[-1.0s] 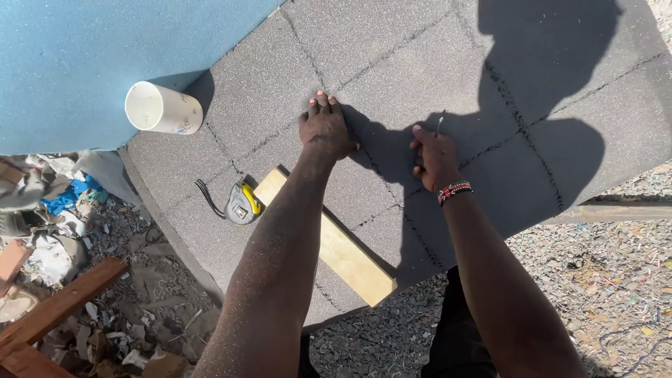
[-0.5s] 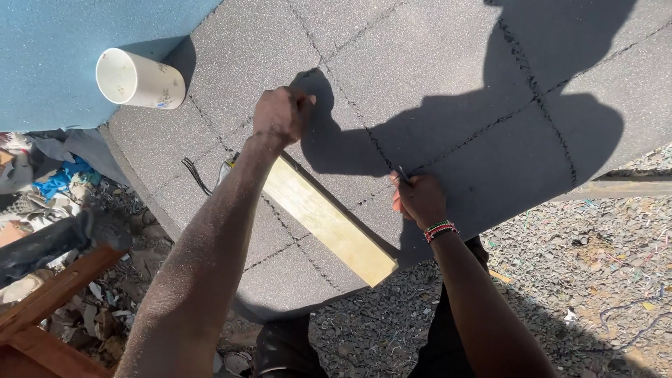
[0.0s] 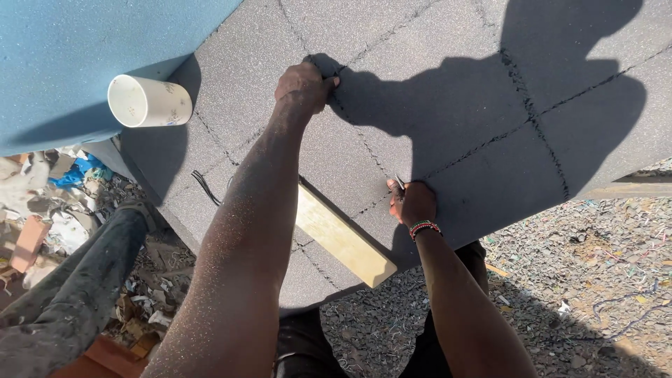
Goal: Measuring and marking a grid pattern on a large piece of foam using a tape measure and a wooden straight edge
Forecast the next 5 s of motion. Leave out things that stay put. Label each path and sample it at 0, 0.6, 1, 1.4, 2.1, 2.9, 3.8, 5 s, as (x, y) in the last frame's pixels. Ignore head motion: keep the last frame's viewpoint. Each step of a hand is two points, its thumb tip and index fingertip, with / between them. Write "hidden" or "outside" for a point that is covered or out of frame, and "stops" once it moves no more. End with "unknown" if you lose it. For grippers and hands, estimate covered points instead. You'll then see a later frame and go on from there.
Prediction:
small thin metal blade: (400, 184) (393, 185) (394, 189) (405, 178) (408, 179) (249, 182) (261, 171) (271, 165)
left hand: (339, 82)/(315, 87) (323, 91)/(315, 98) (312, 73)/(321, 86) (335, 102)/(333, 97) (208, 258)/(204, 272) (214, 252)/(203, 269) (208, 250)/(199, 268) (208, 251)/(199, 267)
right hand: (388, 179)/(393, 207) (392, 186)/(388, 202) (386, 191)/(387, 206) (395, 178)/(399, 199) (398, 171)/(404, 200) (246, 201)/(259, 172) (266, 194)/(265, 165) (274, 180)/(275, 158)

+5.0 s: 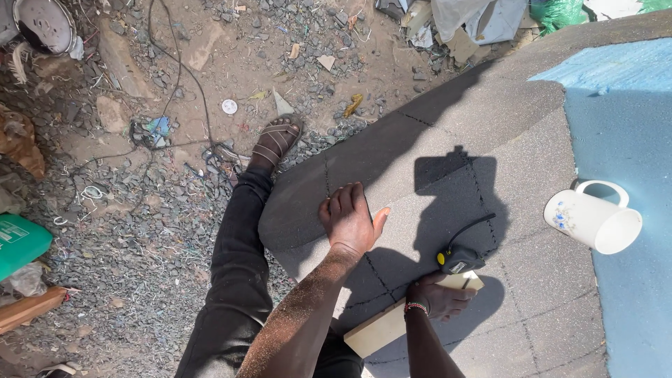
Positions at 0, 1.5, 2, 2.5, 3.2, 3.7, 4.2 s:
left hand: (386, 210)/(358, 186) (335, 151)/(325, 161) (360, 151)/(360, 144) (311, 158)/(294, 135) (416, 251)/(432, 206) (414, 248)/(430, 208) (421, 252)/(434, 210)

